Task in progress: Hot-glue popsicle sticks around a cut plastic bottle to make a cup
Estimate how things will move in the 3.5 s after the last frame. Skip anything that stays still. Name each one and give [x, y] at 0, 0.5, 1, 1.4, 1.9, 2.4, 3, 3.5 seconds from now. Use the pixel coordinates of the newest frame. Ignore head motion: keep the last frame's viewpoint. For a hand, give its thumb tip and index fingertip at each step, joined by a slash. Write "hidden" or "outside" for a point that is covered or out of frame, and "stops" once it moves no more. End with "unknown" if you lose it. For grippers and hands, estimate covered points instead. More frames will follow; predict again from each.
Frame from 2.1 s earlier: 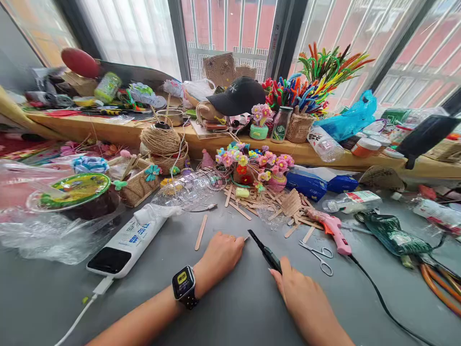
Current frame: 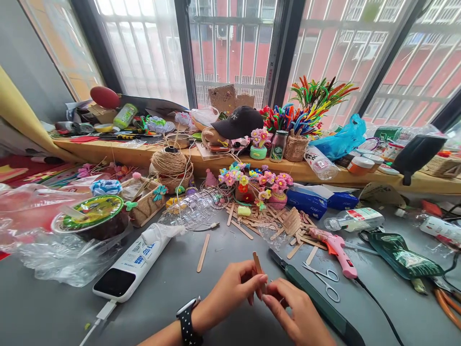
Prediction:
wooden popsicle stick: [259, 269] [262, 271] [278, 263] [269, 270] [268, 275] [279, 289] [281, 285] [208, 230]
left hand: [270, 276]/[265, 288] [264, 270]/[262, 281] [228, 231]/[229, 220] [276, 271]/[271, 283] [277, 273]/[272, 278] [287, 301]/[274, 313] [283, 290]/[280, 305] [210, 225]/[213, 239]
right hand: [266, 294]/[263, 305] [270, 290]/[270, 303] [283, 281]/[281, 299] [273, 290]/[274, 312] [277, 294]/[269, 316] [281, 273]/[284, 297] [285, 273]/[286, 299] [292, 271]/[294, 296]

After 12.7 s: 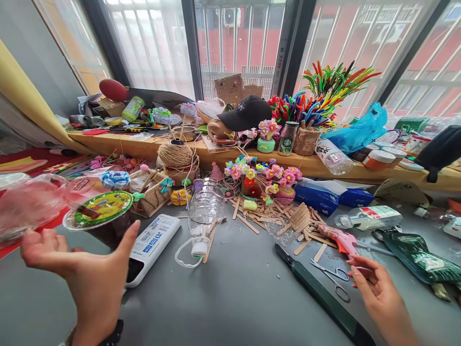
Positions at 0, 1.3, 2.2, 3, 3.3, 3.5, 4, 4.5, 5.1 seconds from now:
cut plastic bottle covered with popsicle sticks: [292, 222] [292, 222] [285, 249] [253, 224] [241, 213] [237, 213] [240, 212] [246, 223] [252, 230]
wooden popsicle stick: hidden hidden hidden hidden [301, 247] [301, 247] [300, 246] [270, 223] [283, 234]
right hand: [352, 268]/[352, 258] [349, 269]/[347, 260] [318, 256]/[304, 238] [277, 237]/[278, 221] [309, 234]/[308, 236] [309, 236]/[312, 243] [305, 237]/[305, 241] [271, 242]/[272, 250] [269, 251]/[279, 261]

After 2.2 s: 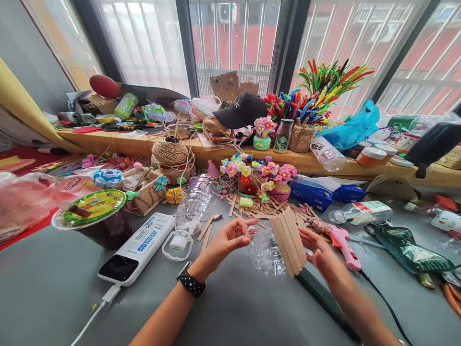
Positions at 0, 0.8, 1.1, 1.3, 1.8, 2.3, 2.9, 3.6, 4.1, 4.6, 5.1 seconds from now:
cut plastic bottle covered with popsicle sticks: [279, 245] [248, 222] [237, 211] [233, 211] [236, 210] [242, 220] [248, 227] [254, 228] [258, 232] stops
wooden popsicle stick: hidden hidden [296, 243] [296, 243] [295, 242] [265, 220] [278, 230] [277, 231] [275, 236] stops
left hand: [251, 239]/[246, 236] [236, 229]/[236, 210] [218, 214]/[241, 213] [215, 211]/[240, 213] [216, 212]/[239, 214] [231, 227]/[232, 210] [237, 232]/[237, 212] [236, 228]/[251, 220] [242, 242]/[248, 219] [243, 234]/[242, 215] [253, 245]/[238, 214]
right hand: [311, 251]/[298, 234] [272, 233]/[274, 218] [304, 231]/[302, 232] [304, 232]/[306, 239] [299, 233]/[300, 238] [265, 238]/[267, 246] [264, 247]/[273, 256] [266, 249]/[278, 213] [262, 252]/[268, 218] [257, 249]/[269, 219] [257, 247]/[269, 221]

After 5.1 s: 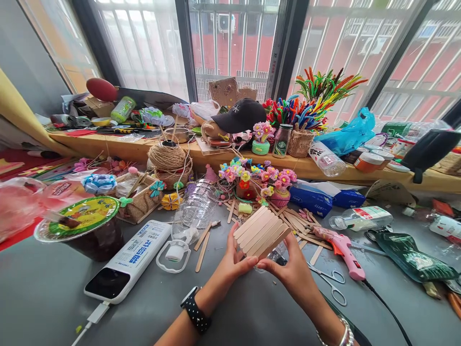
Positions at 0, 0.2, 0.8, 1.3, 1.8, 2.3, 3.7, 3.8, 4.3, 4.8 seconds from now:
cut plastic bottle covered with popsicle sticks: [261, 236] [260, 237] [259, 237] [255, 232] [249, 227] [252, 229] [255, 230] [237, 221] [224, 217] [233, 220]
wooden popsicle stick: [274, 244] [274, 245] [274, 249] [272, 296] [262, 309] [273, 254] [267, 248] [282, 236] [279, 234] hidden
left hand: [255, 254]/[237, 220] [256, 257]/[237, 221] [256, 258]/[239, 223] [253, 252]/[236, 221] [248, 246]/[231, 220] [251, 248]/[230, 221] [248, 246]/[234, 222] [233, 235]/[220, 218] [219, 232]/[210, 217] [227, 233]/[215, 218]
right hand: [258, 256]/[270, 227] [257, 258]/[270, 228] [258, 261]/[268, 227] [275, 245]/[279, 233] [271, 296]/[261, 296] [276, 249]/[279, 257] [279, 238]/[281, 240] [287, 233]/[289, 234] [284, 235]/[276, 234] [279, 228]/[273, 234]

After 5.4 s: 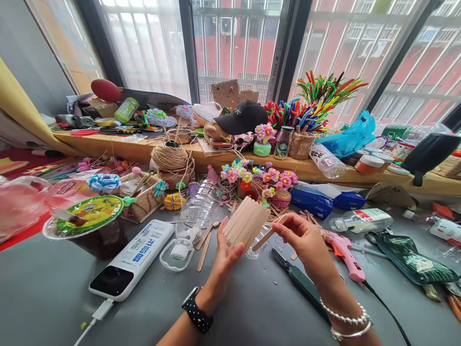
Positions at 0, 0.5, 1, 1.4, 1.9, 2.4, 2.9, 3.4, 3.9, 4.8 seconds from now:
left hand: [242, 239]/[226, 216] [244, 242]/[230, 219] [249, 247]/[229, 218] [255, 250]/[229, 218] [254, 251]/[228, 217] [242, 243]/[233, 218] [250, 248]/[232, 220] stops

